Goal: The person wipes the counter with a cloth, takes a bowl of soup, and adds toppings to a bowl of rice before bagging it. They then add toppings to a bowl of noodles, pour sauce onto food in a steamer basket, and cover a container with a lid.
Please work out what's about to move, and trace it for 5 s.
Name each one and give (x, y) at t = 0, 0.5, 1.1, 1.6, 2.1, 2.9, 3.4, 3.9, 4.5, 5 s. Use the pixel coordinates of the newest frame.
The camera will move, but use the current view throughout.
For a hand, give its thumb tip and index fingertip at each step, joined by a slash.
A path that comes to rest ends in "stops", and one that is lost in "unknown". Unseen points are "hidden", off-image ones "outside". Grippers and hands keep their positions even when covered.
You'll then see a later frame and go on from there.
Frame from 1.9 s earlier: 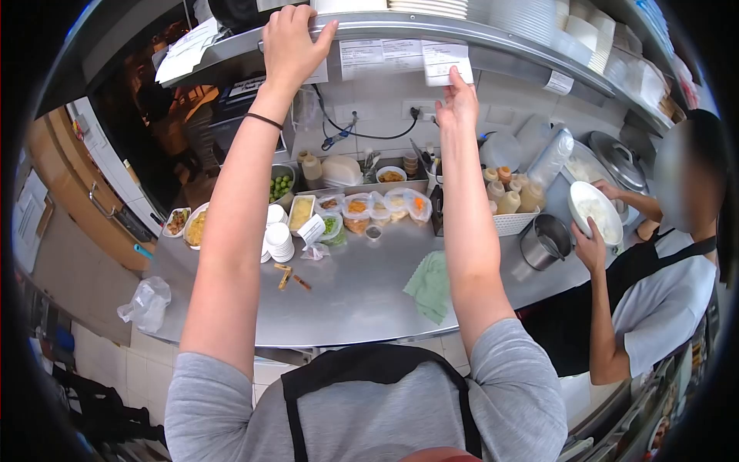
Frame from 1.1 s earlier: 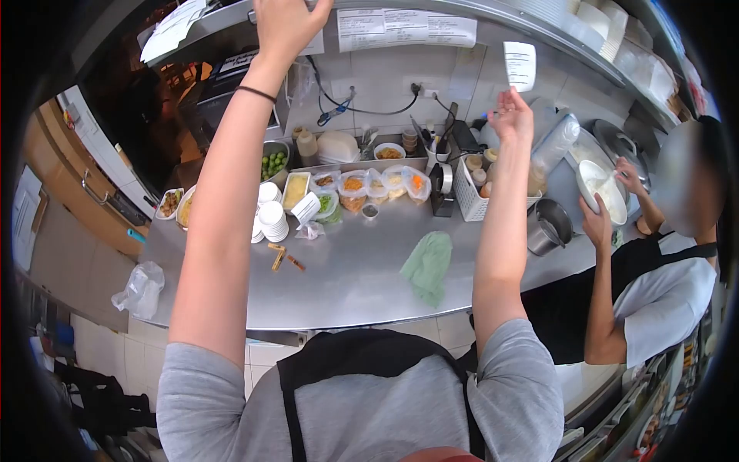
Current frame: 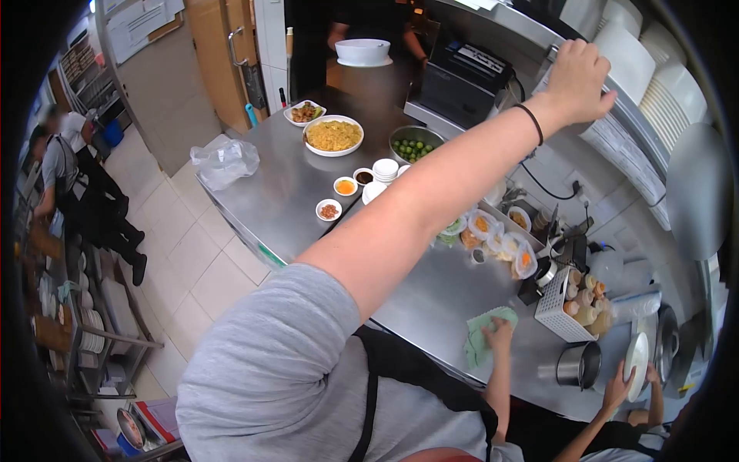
green cloth: (487, 331) (485, 321) (442, 311) (484, 337) (406, 292) (365, 261) stops
white bowl of soup on a saucer: (363, 52) (363, 52) (302, 138) (296, 143) (290, 148) (221, 250) (155, 316) (103, 269) (68, 245) (57, 250)
left hand: (613, 92)/(600, 69) (498, 200)/(500, 186) (272, 146)/(289, 139) (265, 152)/(275, 143) (264, 158)/(272, 148) (204, 270)/(212, 254) (151, 328)/(156, 317) (112, 294)/(115, 282) (76, 278)/(79, 267) (110, 343)/(114, 346)
right hand: (488, 324)/(495, 316) (473, 310)/(490, 303) (427, 314)/(438, 297) (478, 322)/(495, 315) (386, 317)/(394, 293) (317, 234)/(319, 216) (190, 283)/(188, 287) (133, 249)/(131, 253) (93, 241)/(92, 245) (67, 239)/(67, 241)

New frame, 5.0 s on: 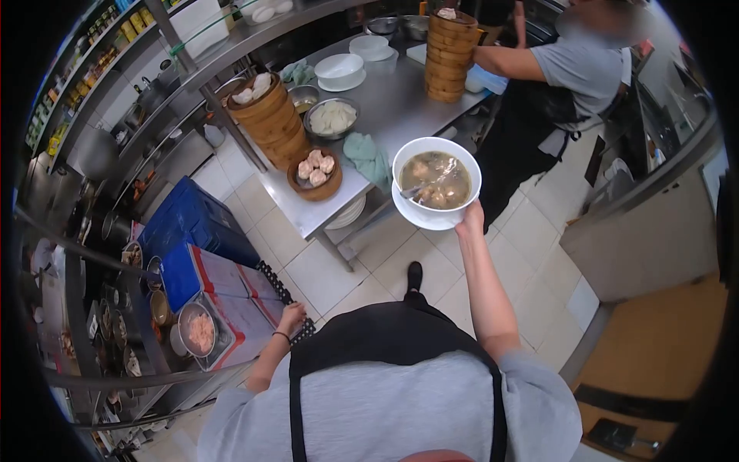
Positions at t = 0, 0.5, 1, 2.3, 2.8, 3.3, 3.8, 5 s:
white bowl of soup on a saucer: (435, 180) (408, 96) (389, 82) (385, 118) hidden hidden hidden hidden
left hand: (303, 301)/(305, 300) (321, 281)/(320, 278) (349, 299)/(350, 300) (398, 396)/(397, 395) (414, 420)/(415, 419) (392, 439)/(395, 439) outside outside
right hand: (468, 187)/(463, 180) (432, 106)/(427, 105) (415, 88)/(409, 88) (349, 337)/(345, 339) (319, 400)/(310, 409) (298, 450)/(298, 453) outside outside

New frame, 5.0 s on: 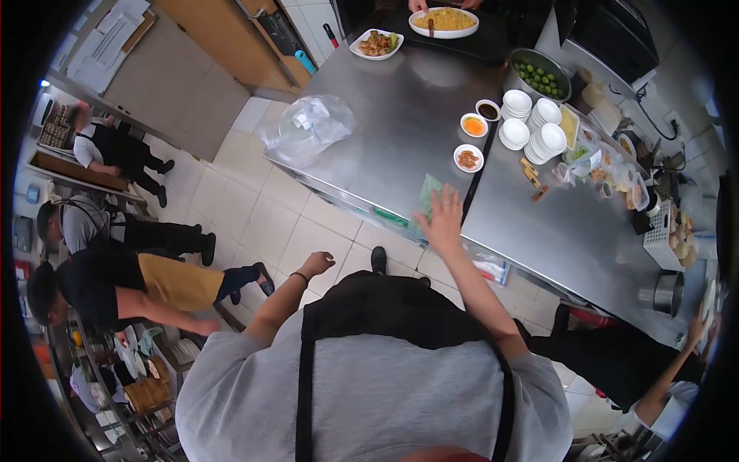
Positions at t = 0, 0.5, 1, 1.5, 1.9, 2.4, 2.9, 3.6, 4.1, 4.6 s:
green cloth: (432, 202) (414, 117) (401, 112) (410, 80) (366, 161) (436, 263) (497, 237) (633, 310) (562, 242) (625, 307)
left hand: (335, 262)/(331, 258) (299, 275)/(297, 275) (301, 229)/(302, 233) (303, 276)/(304, 281) (316, 242)/(316, 243) (322, 302)/(323, 303) (347, 278)/(346, 277) (463, 283)/(457, 280) (544, 228)/(532, 215) (535, 192)/(537, 173)
right hand: (423, 208)/(435, 189) (404, 116)/(412, 102) (396, 120)/(405, 108) (397, 79)/(410, 68) (349, 167)/(348, 145) (439, 256)/(433, 244) (481, 229)/(491, 214) (646, 297)/(650, 301) (543, 245)/(548, 226) (615, 316)/(624, 293)

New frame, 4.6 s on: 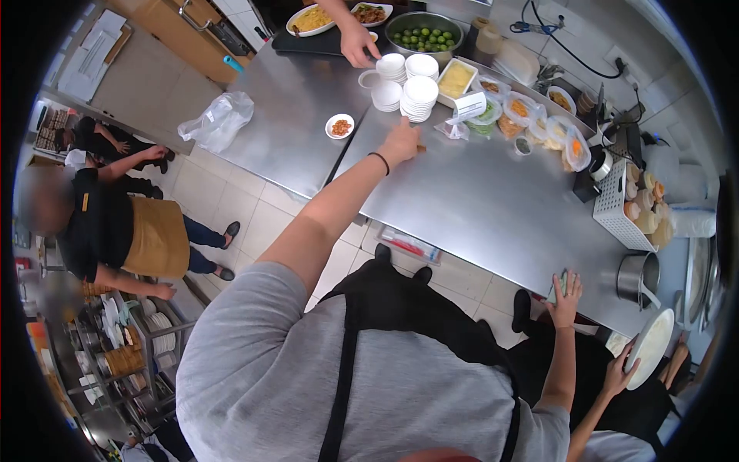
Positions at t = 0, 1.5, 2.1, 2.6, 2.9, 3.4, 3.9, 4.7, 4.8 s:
green cloth: (562, 290) (463, 181) (407, 141) (519, 213) (579, 290) (592, 280) (490, 221) (603, 302) (600, 280)
bunch of wooden clothespins: (417, 143) (383, 148) (371, 154) (375, 162) (399, 161) (402, 144) (410, 132) (411, 138) (413, 140)
left hand: (416, 151)/(418, 132) (386, 155)/(385, 139) (370, 161)/(367, 144) (382, 163)/(375, 153) (402, 162)/(400, 155) (406, 146)/(404, 138) (410, 136)/(411, 125) (408, 142)/(410, 131) (409, 143)/(411, 131)
right hand: (549, 301)/(557, 271) (445, 175)/(462, 158) (393, 138)/(395, 127) (509, 210)/(516, 193) (586, 282)/(596, 273) (598, 262)/(610, 268) (480, 228)/(483, 210) (609, 289)/(616, 297) (604, 267)/(614, 276)

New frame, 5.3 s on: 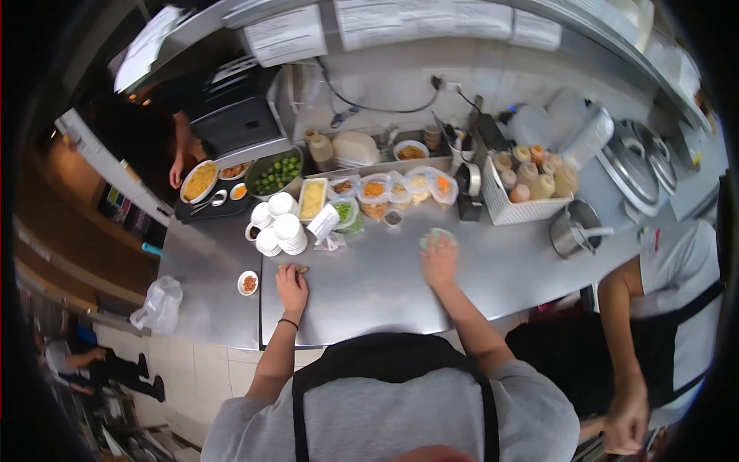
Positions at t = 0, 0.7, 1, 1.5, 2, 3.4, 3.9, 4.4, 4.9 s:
green cloth: (436, 244) (497, 256) (563, 279) (552, 285) (540, 290) (582, 271) (598, 255) (477, 298) (313, 341)
right hand: (424, 252)/(431, 234) (498, 255)/(504, 243) (564, 272)/(575, 266) unknown

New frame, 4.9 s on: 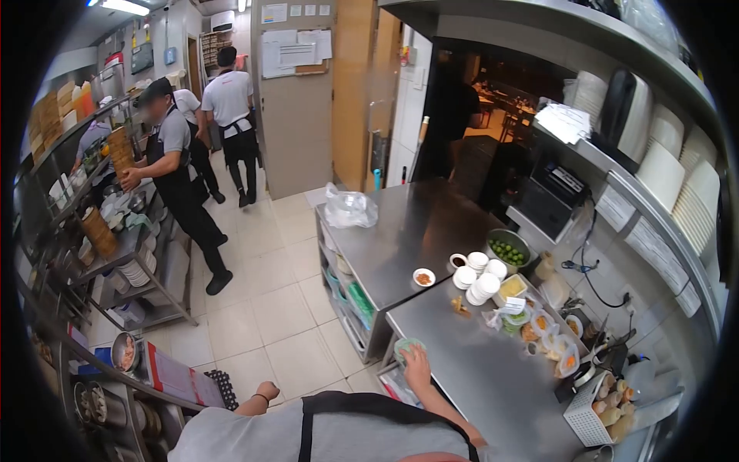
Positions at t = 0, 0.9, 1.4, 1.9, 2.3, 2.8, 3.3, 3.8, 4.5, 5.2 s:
green cloth: (409, 350) (464, 336) (464, 336) (464, 336) (461, 332) (476, 362) (471, 423) outside (519, 442) (542, 409)
large white bowl of fried rice: hidden hidden hidden hidden (551, 457) (551, 457) (551, 457) (552, 457) (523, 400) (486, 360)
small white dish of chopped chili: (424, 277) (428, 273) (450, 266) stops
left hand: (277, 388)/(275, 388) (263, 382)/(260, 382) (274, 378)/(272, 379) (276, 383)/(272, 382) (288, 386)/(285, 384) (323, 375)/(321, 373) (430, 394)/(425, 397) (549, 440)/(547, 436) (504, 396)/(509, 385) (461, 351)/(467, 340)
right hand: (409, 358)/(402, 348) (412, 280)/(410, 263) (427, 268)/(426, 258) (391, 290)/(390, 279) (446, 339)/(449, 331) (488, 352)/(489, 346) (485, 428)/(487, 416) outside (540, 421)/(535, 414) (545, 315)/(543, 318)

